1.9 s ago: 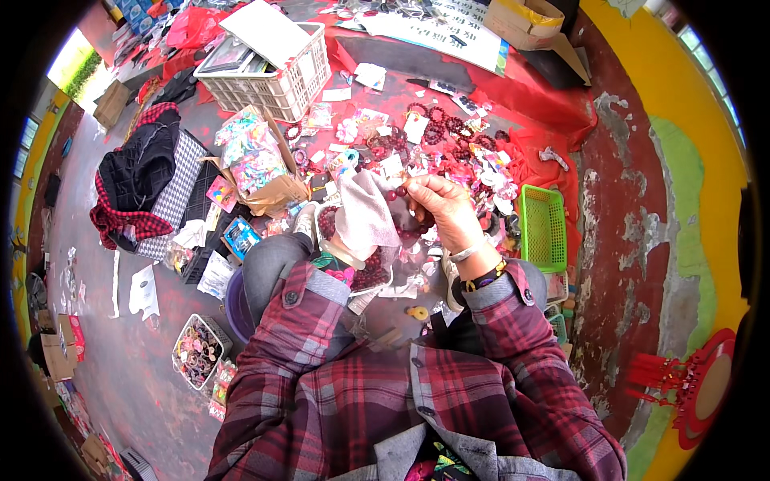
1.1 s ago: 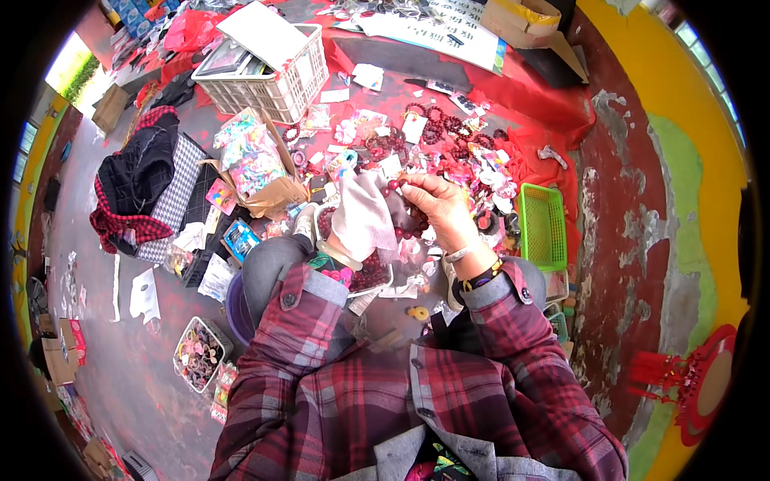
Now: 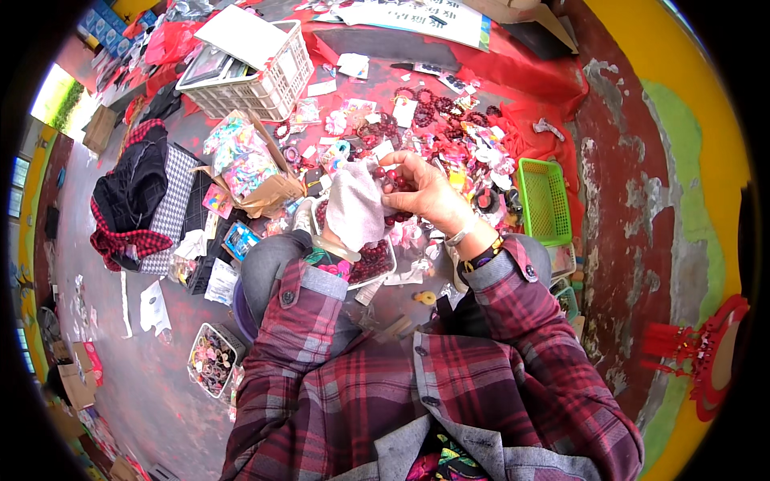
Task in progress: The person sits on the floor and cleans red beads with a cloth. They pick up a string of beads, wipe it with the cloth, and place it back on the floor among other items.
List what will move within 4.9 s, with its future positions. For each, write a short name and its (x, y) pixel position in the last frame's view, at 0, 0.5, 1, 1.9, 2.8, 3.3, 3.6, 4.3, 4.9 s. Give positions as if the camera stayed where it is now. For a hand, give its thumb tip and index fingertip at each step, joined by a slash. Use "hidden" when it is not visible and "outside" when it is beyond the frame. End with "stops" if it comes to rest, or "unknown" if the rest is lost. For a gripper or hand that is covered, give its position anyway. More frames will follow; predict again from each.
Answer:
pale pink-grey cloth: (356, 206) (364, 206) (358, 208) (351, 206) (345, 198) (290, 187) (235, 209) (237, 216) (225, 226)
dark red bead bracelet: (392, 195) (403, 197) (399, 199) (389, 193) (418, 174) (404, 175) (398, 193) (361, 216) (361, 226)
left hand: (401, 198)/(396, 186) (399, 193)/(399, 183) (398, 185)/(395, 184) (378, 179)/(370, 177) (382, 187)/(373, 172) (241, 183)/(272, 162) (186, 194)/(225, 171) (251, 189)/(228, 184) (248, 204)/(227, 195)
right hand: (385, 194)/(379, 166) (394, 177)/(391, 174) (396, 171)/(394, 177) (394, 178)/(391, 175) (440, 145)/(429, 155) (410, 162)/(407, 161) (400, 184)/(405, 178) (370, 213)/(376, 209) (373, 230)/(376, 226)

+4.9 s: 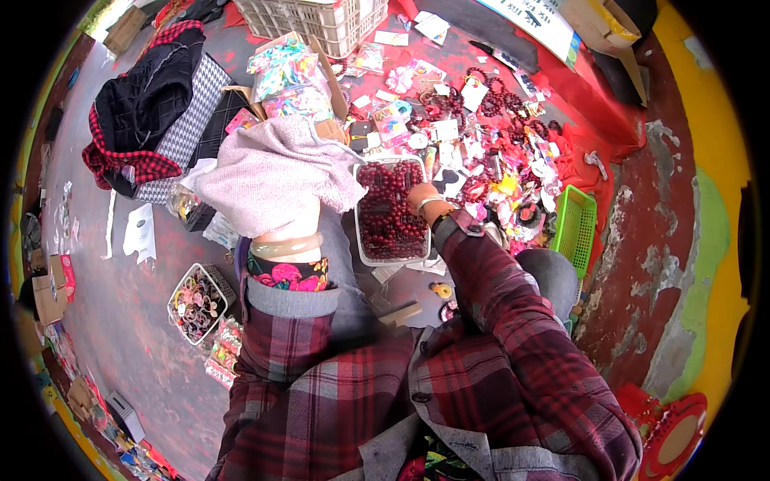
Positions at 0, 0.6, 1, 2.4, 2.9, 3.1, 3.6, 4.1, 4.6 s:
pale pink-grey cloth: (274, 174) (417, 204) (508, 253) (504, 211) (511, 195) (513, 190) (521, 170) (499, 247) (492, 241)
dark red bead bracelet: hidden hidden hidden hidden hidden (491, 162) (521, 138) (505, 179) (485, 181)
small clear plastic packet: hidden hidden hidden hidden hidden hidden hidden (502, 173) (483, 188)
left hand: (314, 155)/(286, 134) (451, 206)/(461, 175) (514, 325)/(547, 307) (381, 145)/(394, 143) (392, 146)/(405, 147) (390, 145)/(401, 146) (412, 160)/(424, 159) (467, 176)/(473, 172) (450, 174)/(460, 152)
right hand: (415, 207)/(418, 203) (461, 214)/(444, 210) (518, 273)/(516, 235) (516, 195)/(518, 196) (497, 179)/(500, 170) (497, 175)/(501, 174) (530, 144)/(527, 145) (517, 193)/(514, 189) (504, 201)/(499, 187)

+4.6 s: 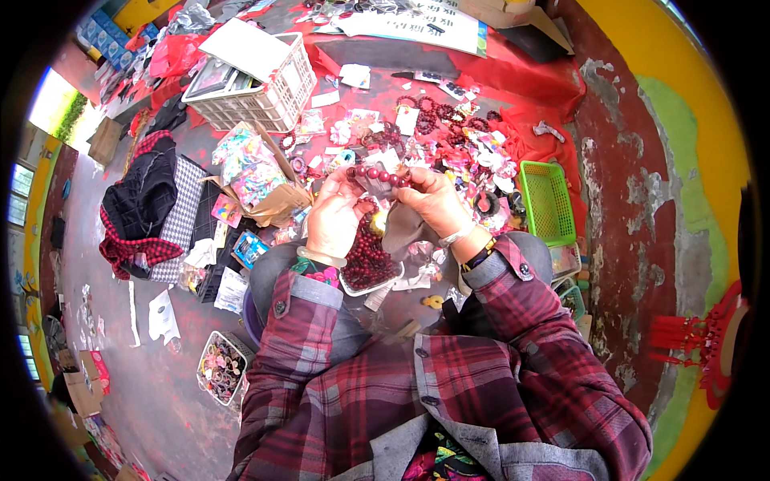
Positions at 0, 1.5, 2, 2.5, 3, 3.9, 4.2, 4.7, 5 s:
pale pink-grey cloth: (403, 226) (429, 218) (428, 228) (426, 226) (420, 237) (426, 233) (447, 222) (482, 215) (465, 227)
dark red bead bracelet: (377, 183) (400, 186) (400, 194) (403, 202) (406, 209) (414, 213) (431, 185) (468, 173) (440, 189)
small clear plastic packet: (378, 189) (393, 171) (367, 172) (380, 173) (377, 186) (389, 176) (373, 174) (404, 193) hidden
left hand: (347, 189)/(351, 171) (372, 174)/(374, 165) (341, 168)/(348, 164) (347, 165)/(370, 163) (372, 178)/(372, 163) (380, 185)/(378, 170) (362, 180)/(368, 167) (398, 193)/(402, 186) (388, 167)/(410, 169)
right hand: (398, 191)/(390, 182) (434, 187)/(419, 166) (426, 196)/(412, 181) (424, 195)/(410, 175) (409, 198)/(401, 179) (418, 181)/(412, 188) (444, 160)/(434, 161) (478, 165)/(477, 148) (461, 175)/(445, 170)

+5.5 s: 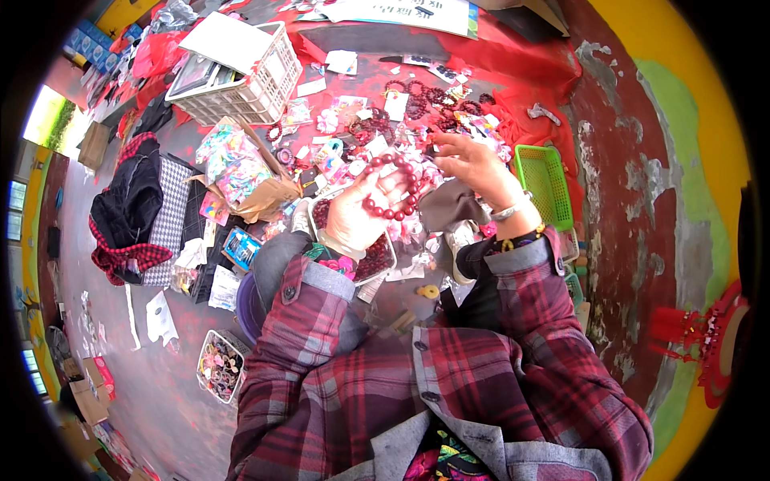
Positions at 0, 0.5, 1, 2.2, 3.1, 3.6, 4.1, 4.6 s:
pale pink-grey cloth: (450, 206) (433, 180) (458, 141) (429, 181) (413, 205) (417, 202) (403, 196) (395, 206)
dark red bead bracelet: (390, 186) (352, 176) (340, 173) (362, 186) (372, 206) (374, 200) (382, 198) (373, 201)
left hand: (370, 172)/(394, 155) (331, 165)/(351, 143) (319, 165)/(336, 146) (353, 172)/(362, 165) (367, 179)/(377, 172) (367, 181)/(378, 179) (378, 184)/(388, 179) (372, 185)/(380, 180)
right hand: (441, 166)/(440, 150) (464, 146)/(460, 146) (467, 144)/(457, 127) (410, 141)/(397, 142) (382, 178)/(378, 178) (396, 166)/(385, 177) (400, 160)/(393, 165) (388, 182)/(379, 175)

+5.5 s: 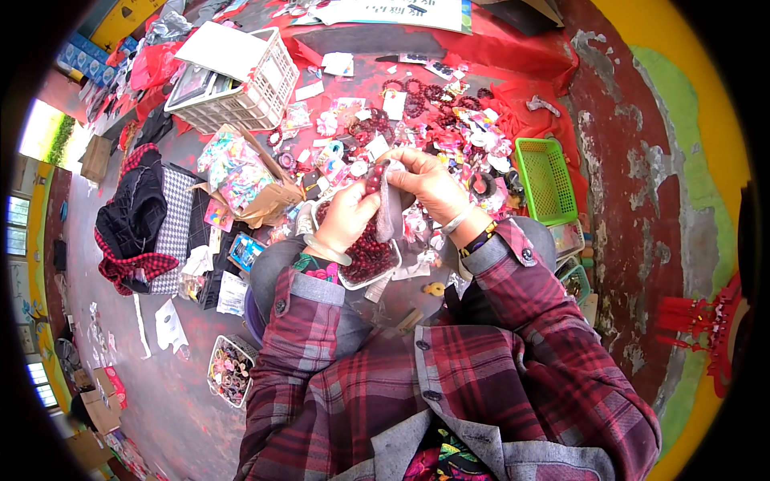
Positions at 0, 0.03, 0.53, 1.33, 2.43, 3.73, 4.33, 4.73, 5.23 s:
pale pink-grey cloth: (389, 204) (391, 205) (388, 198) (387, 198) (397, 193) (410, 194) (400, 205) (416, 197) (409, 167)
dark red bead bracelet: (374, 182) (375, 182) (368, 194) (368, 191) (376, 176) (360, 172) (376, 162) (402, 169) (375, 203)
left hand: (378, 189)/(385, 181) (380, 192)/(388, 184) (369, 179)/(379, 176) (364, 177)/(372, 171) (357, 176)/(365, 169) (368, 180)/(363, 161) (391, 183)/(389, 152) (403, 175)/(409, 163) (361, 165)/(374, 161)
right hand: (390, 170)/(382, 165) (390, 169)/(383, 164) (400, 156)/(385, 151) (394, 162)/(383, 160) (416, 144)/(406, 150) (405, 154)/(399, 159) (382, 204)/(373, 197) (394, 162)/(370, 160) (376, 156)/(365, 167)

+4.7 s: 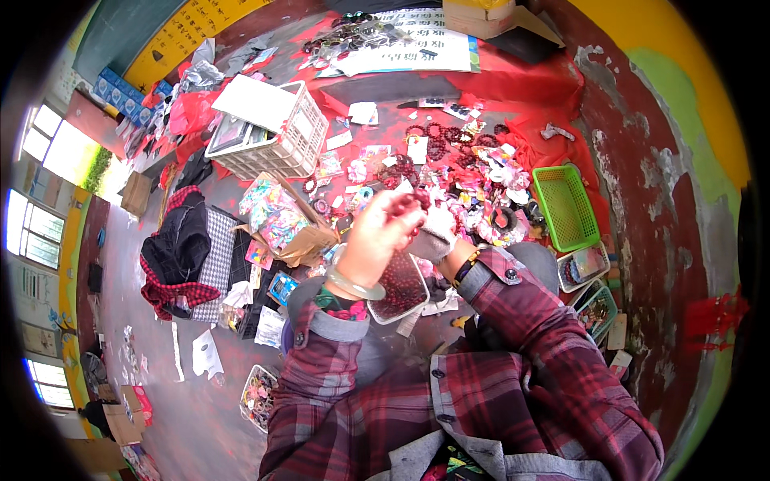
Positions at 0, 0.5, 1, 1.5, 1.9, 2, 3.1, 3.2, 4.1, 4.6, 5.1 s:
pale pink-grey cloth: (431, 233) (420, 206) (403, 207) (407, 218) (409, 210) (408, 210) (396, 211) (397, 210) (432, 180) (415, 201) (405, 209)
dark red bead bracelet: (409, 208) (393, 240) hidden hidden hidden hidden (375, 207) (375, 206) (369, 221) (390, 219) (387, 230)
left hand: (410, 213)/(415, 203) (379, 207)/(391, 203) (389, 220)/(401, 216) (383, 220)/(390, 210) (379, 217)/(397, 205) (374, 215)/(392, 202) (371, 212)/(379, 203) (368, 211)/(376, 202) (331, 224)/(353, 226) (359, 217)/(387, 219) (370, 210)/(385, 207)
right hand: (409, 203)/(389, 202) (391, 199)/(382, 209) (402, 190)/(411, 207) (394, 214)/(392, 208) (411, 186)/(407, 196) (413, 183)/(406, 194) (398, 199)/(391, 192) (397, 200)/(390, 194) (452, 154)/(423, 155) (407, 200)/(397, 196) (408, 187)/(393, 199)

